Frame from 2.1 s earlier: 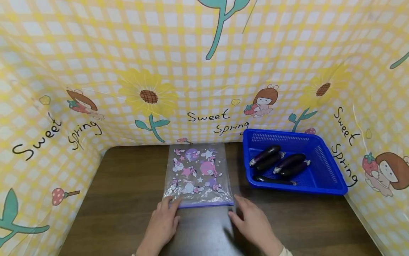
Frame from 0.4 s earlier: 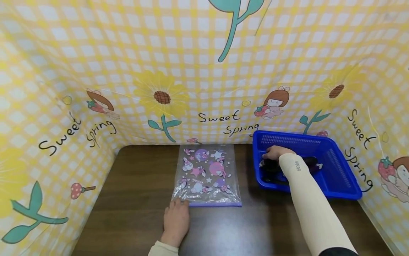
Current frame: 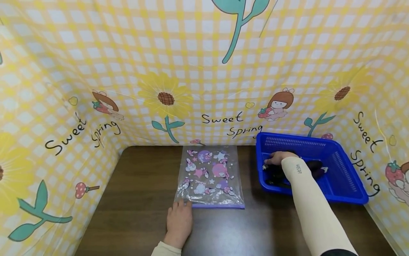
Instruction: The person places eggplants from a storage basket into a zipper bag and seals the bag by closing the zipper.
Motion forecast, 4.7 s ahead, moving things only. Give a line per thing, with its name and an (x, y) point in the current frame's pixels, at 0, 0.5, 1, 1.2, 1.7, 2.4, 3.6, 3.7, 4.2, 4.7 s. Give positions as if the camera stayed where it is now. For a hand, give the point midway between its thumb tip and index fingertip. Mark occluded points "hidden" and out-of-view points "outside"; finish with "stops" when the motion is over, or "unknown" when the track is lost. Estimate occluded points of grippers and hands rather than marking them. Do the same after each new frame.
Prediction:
dark purple eggplant: (273, 161) (276, 159) (288, 158) (293, 158) (291, 154) (281, 154) (233, 216) (230, 221) (228, 222) (230, 213)
left hand: (182, 207) (183, 207) (183, 206) (183, 206) (200, 206) (199, 203) (200, 202) (201, 202) (201, 200) (203, 203)
right hand: (260, 158) (260, 155) (270, 153) (275, 150) (279, 150) (269, 151) (228, 217) (226, 221) (223, 222) (227, 219)

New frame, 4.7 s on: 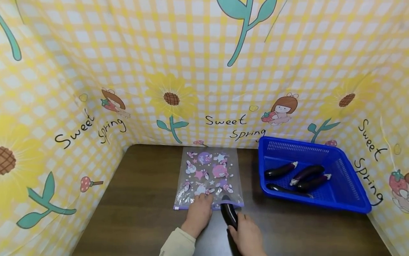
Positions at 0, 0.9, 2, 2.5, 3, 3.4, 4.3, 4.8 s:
dark purple eggplant: (229, 214) (232, 203) (231, 205) (230, 199) (230, 189) (230, 184) (230, 180) (230, 180)
right hand: (226, 220) (225, 214) (230, 228) (228, 224) (226, 211) (228, 210) (233, 200) (255, 173)

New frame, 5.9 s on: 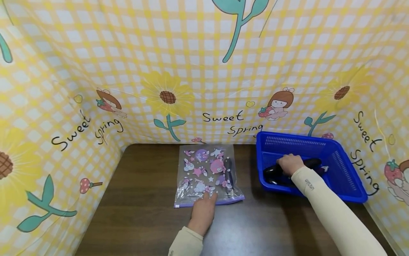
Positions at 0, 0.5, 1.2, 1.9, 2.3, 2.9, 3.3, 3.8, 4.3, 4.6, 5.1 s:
dark purple eggplant: (280, 169) (280, 168) (282, 165) (280, 166) (273, 169) (256, 187) (242, 203) (230, 218) (226, 211) (224, 203) (224, 198)
right hand: (273, 168) (273, 165) (276, 168) (272, 171) (266, 174) (249, 189) (237, 207) (227, 221) (221, 212) (219, 205) (220, 203)

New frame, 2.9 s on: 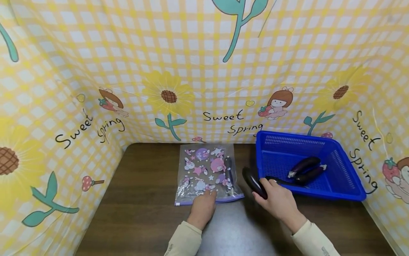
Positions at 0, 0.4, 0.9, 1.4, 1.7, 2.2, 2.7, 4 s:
dark purple eggplant: (256, 185) (242, 201) (229, 216) (226, 209) (224, 201) (224, 196) (228, 201) (222, 187)
right hand: (249, 187) (237, 205) (227, 218) (221, 210) (220, 203) (220, 201) (231, 219) (224, 205)

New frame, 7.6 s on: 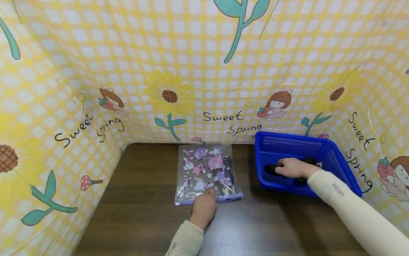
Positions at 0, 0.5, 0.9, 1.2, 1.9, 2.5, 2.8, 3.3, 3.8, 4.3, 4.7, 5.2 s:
dark purple eggplant: (281, 172) (282, 174) (270, 186) (250, 203) (226, 211) (221, 203) (219, 197) (223, 204) (222, 203) (217, 193) (214, 188) (214, 186)
right hand: (268, 168) (269, 170) (257, 185) (240, 201) (218, 210) (216, 205) (216, 201) (224, 214) (222, 214) (216, 206) (214, 202) (214, 209)

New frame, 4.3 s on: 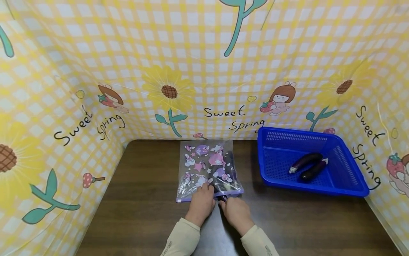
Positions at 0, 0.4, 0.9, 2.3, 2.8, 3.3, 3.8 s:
dark purple eggplant: (219, 190) (216, 185) (216, 184) stops
right hand: (218, 203) (216, 200) (216, 206) (269, 154) unknown

